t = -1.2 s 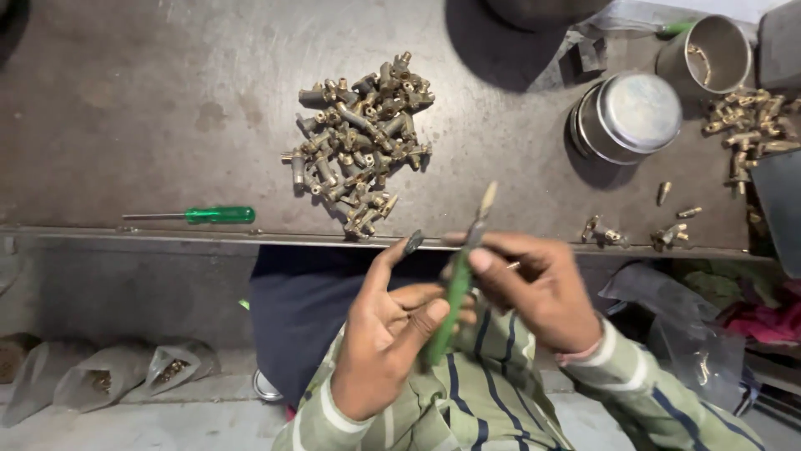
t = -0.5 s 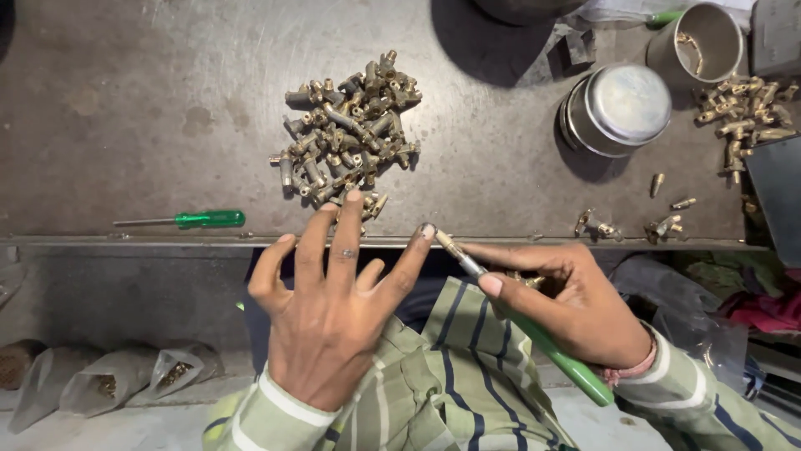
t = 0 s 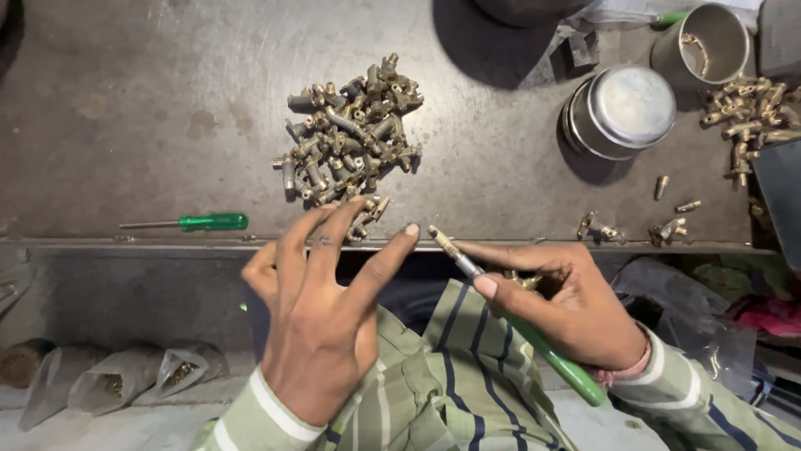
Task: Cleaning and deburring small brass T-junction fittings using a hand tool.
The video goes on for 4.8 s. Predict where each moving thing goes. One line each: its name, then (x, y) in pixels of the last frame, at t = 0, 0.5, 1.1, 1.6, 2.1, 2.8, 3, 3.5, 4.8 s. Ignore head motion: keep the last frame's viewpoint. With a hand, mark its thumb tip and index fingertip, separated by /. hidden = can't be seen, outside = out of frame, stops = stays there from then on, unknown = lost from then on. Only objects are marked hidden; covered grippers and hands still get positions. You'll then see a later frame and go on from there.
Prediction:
green-handled deburring tool: (521, 321) (510, 323) (498, 304) (405, 259) (411, 262) (416, 268) (427, 270) (427, 268) (363, 267)
brass T-junction fitting: (523, 281) (510, 281) (512, 270) (493, 192) (475, 219) (479, 214) (483, 213) (516, 183) hidden
left hand: (367, 296)/(416, 235) (390, 294)/(421, 227) (408, 309)/(399, 236) (371, 285)/(350, 252) (377, 294)/(371, 255) (393, 286)/(380, 244) (400, 275)/(390, 242) (407, 288)/(395, 248) (353, 291)/(329, 250)
right hand: (481, 286)/(457, 244) (471, 289)/(445, 245) (467, 276)/(443, 236) (515, 182)/(494, 165) (501, 206)/(475, 191) (496, 215)/(481, 202) (502, 211)/(489, 202) (546, 173)/(528, 167) (494, 132)/(488, 120)

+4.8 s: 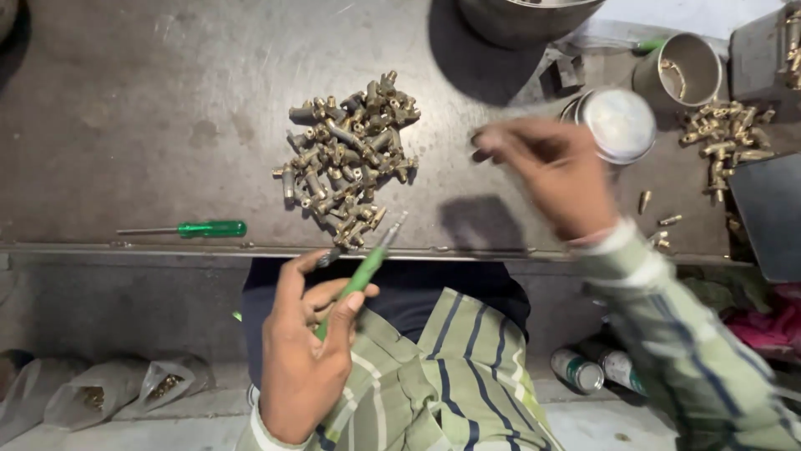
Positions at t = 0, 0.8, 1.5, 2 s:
green-handled deburring tool: (363, 273) (420, 257) (390, 319) (406, 292)
brass T-junction fitting: (404, 168) (483, 208) (425, 276) (444, 244)
left hand: (353, 296)/(330, 256) (403, 280)/(391, 235) (375, 335)/(366, 302) (388, 305)/(378, 270)
right hand: (490, 146)/(483, 135) (488, 225)/(481, 189) (441, 286)/(422, 277) (455, 254)/(440, 227)

